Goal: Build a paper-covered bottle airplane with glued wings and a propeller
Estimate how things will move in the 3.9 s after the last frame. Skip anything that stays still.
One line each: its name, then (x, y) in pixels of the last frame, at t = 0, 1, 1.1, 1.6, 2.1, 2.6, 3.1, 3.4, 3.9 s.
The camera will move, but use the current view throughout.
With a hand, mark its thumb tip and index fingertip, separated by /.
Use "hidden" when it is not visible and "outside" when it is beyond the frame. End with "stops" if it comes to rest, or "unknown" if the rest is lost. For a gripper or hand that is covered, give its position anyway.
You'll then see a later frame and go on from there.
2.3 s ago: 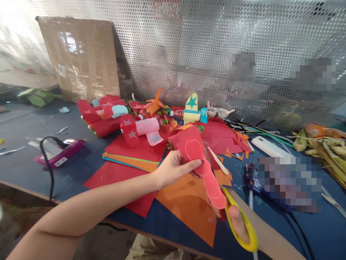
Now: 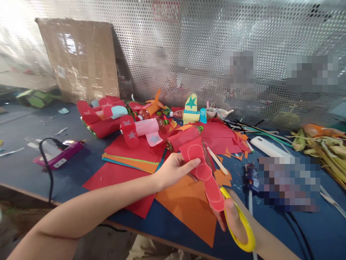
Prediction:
left hand: (206, 162)/(202, 172) (203, 162)/(203, 168) (203, 161)/(203, 167) (202, 161)/(203, 166) (204, 161)/(203, 168) (202, 160)/(202, 168) (201, 157)/(200, 166) stops
right hand: (223, 198)/(217, 214) (226, 199)/(221, 211) (226, 200)/(221, 210) (221, 196)/(218, 210) (222, 196)/(216, 211) (216, 189)/(217, 207) (221, 197)/(219, 210) (221, 196)/(220, 213) (217, 195)/(222, 213)

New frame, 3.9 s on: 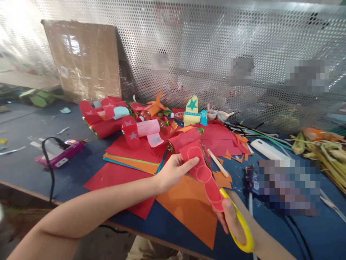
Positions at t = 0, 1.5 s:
red paper propeller cutout: (204, 174) (195, 171)

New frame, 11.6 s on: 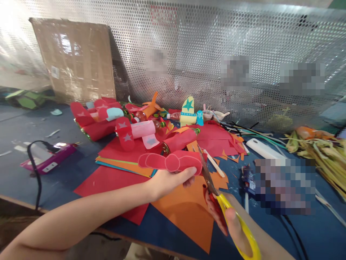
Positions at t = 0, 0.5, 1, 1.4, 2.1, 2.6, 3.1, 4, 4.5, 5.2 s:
red paper propeller cutout: (172, 162) (172, 158) (172, 157) (172, 157) (172, 157) (172, 152) (174, 152) (173, 151) (174, 150) (179, 143)
left hand: (196, 167)/(191, 180) (195, 167)/(189, 175) (197, 167)/(190, 174) (197, 166)/(189, 175) (198, 164)/(190, 174) (195, 159)/(189, 167) (194, 162)/(189, 168) (195, 162)/(187, 169) (197, 160)/(187, 168) (196, 158)/(193, 162)

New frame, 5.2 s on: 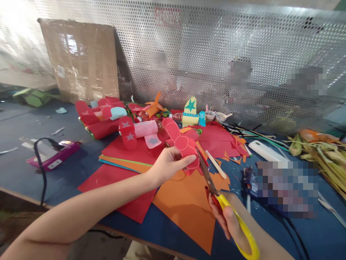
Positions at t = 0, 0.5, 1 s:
left hand: (199, 158)/(196, 162) (202, 165)/(198, 167) (202, 165)/(198, 170)

